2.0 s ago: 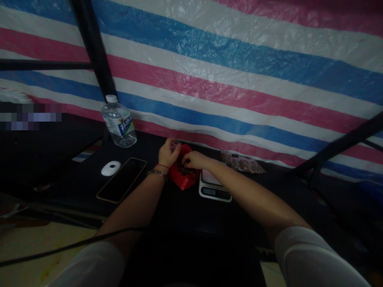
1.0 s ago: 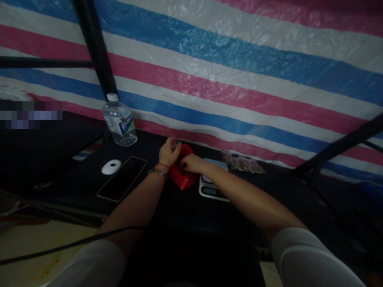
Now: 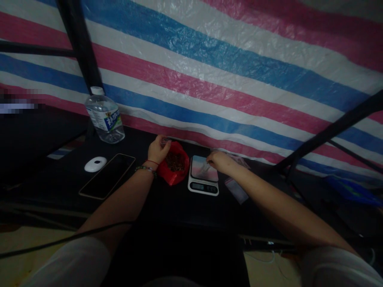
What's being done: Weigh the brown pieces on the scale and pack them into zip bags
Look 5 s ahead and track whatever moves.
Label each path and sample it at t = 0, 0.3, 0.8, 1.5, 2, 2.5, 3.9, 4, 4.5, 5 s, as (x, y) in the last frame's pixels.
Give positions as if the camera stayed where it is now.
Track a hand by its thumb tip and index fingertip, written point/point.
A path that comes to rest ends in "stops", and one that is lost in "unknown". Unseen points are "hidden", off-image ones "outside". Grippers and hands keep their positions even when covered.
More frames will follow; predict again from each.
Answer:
red plastic bag of brown pieces: (174, 164) (174, 164) (174, 164) (174, 164) (174, 164) (174, 164) (174, 164) (174, 164) (169, 163) (168, 155)
right hand: (210, 163)/(206, 163) (209, 163)/(203, 160) (208, 164)/(203, 160) (214, 189)/(213, 188) (217, 183)/(215, 184) (214, 175)/(213, 176) (179, 164)/(173, 163) (176, 166)/(170, 164) (186, 172)/(181, 172) (188, 159)/(183, 162)

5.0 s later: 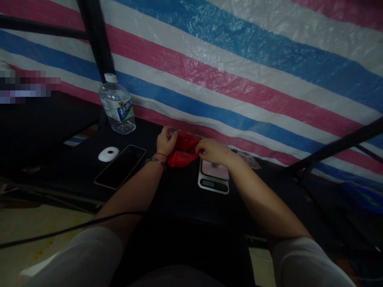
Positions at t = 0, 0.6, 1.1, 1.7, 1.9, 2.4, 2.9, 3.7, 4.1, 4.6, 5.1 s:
red plastic bag of brown pieces: (183, 151) (186, 157) stops
right hand: (200, 155)/(195, 157) (185, 162)/(181, 159) (179, 161)/(175, 160) (179, 161)/(175, 161) (180, 161)/(176, 161) (183, 158)/(178, 156) (219, 152)/(214, 149) (221, 159)/(216, 158) (220, 159)/(214, 157) (219, 159)/(213, 153) (232, 149)/(227, 145)

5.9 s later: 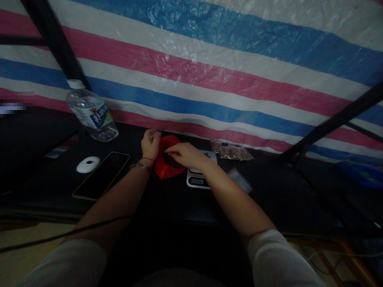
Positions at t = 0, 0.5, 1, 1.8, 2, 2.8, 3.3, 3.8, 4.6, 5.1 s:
right hand: (175, 156)/(167, 156) (165, 159)/(160, 156) (168, 159)/(164, 158) (170, 161)/(164, 159) (175, 156)/(170, 154) (207, 155)/(204, 155) (210, 153)/(205, 152) (213, 150)/(208, 149) (174, 150)/(172, 150) (217, 141)/(213, 141)

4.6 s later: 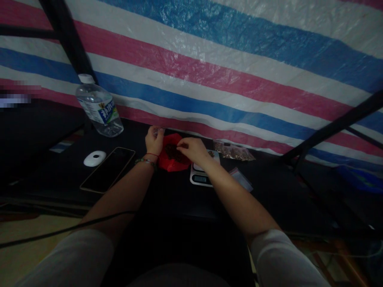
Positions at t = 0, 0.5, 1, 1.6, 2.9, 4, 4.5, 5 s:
small clear plastic cup: (211, 155) (211, 155) (217, 156) (214, 156) (223, 152) (221, 154) (218, 154) (215, 154)
small clear zip bag: (157, 131) (156, 128) (206, 145) (196, 152) (197, 153) (199, 156) (202, 159) (202, 159)
left hand: (162, 130)/(160, 129) (163, 127)/(160, 125) (215, 148)/(212, 144) (201, 155)/(200, 150) (204, 158)/(201, 149) (206, 163)/(204, 151) (208, 167)/(207, 152) (208, 167)/(207, 153)
right hand: (179, 147)/(177, 147) (221, 140)/(217, 140) (209, 159)/(211, 149) (208, 162)/(208, 149) (214, 157)/(219, 148) (213, 159)/(215, 149) (211, 161)/(213, 151) (211, 162)/(210, 156)

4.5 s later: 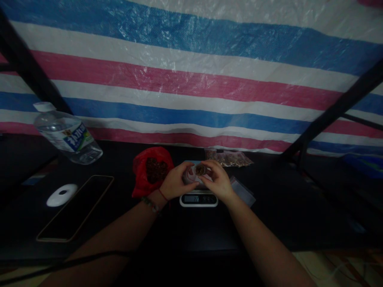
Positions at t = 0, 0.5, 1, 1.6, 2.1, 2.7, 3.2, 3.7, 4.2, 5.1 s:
small clear zip bag: (190, 175) (190, 176) (189, 176) (172, 170) (180, 183) (204, 177) (204, 175) (201, 175) (199, 179) (199, 182)
left hand: (197, 184)/(195, 166) (198, 184)/(195, 167) (197, 181)/(194, 168) (170, 154)/(180, 155) (181, 171)/(194, 179) (196, 189)/(206, 178) (203, 188)/(205, 178) (202, 182)/(202, 179) (196, 173)/(195, 172) (197, 176)/(196, 178)
right hand: (200, 177)/(200, 164) (200, 178)/(197, 171) (202, 177)/(199, 164) (204, 177)/(199, 163) (197, 184)/(195, 172) (216, 172)/(214, 173) (215, 170)/(215, 165) (206, 171)/(204, 168) (203, 173)/(203, 173) (202, 175)/(202, 176)

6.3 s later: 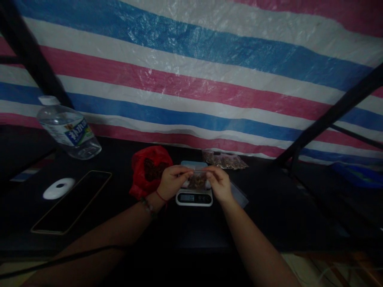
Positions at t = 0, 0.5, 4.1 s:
small clear zip bag: (198, 178) (252, 161) (251, 179)
left hand: (192, 173)/(192, 174) (194, 178)/(197, 167) (154, 155)/(158, 155)
right hand: (203, 174)/(201, 171) (252, 162)/(254, 161) (195, 175)/(194, 166)

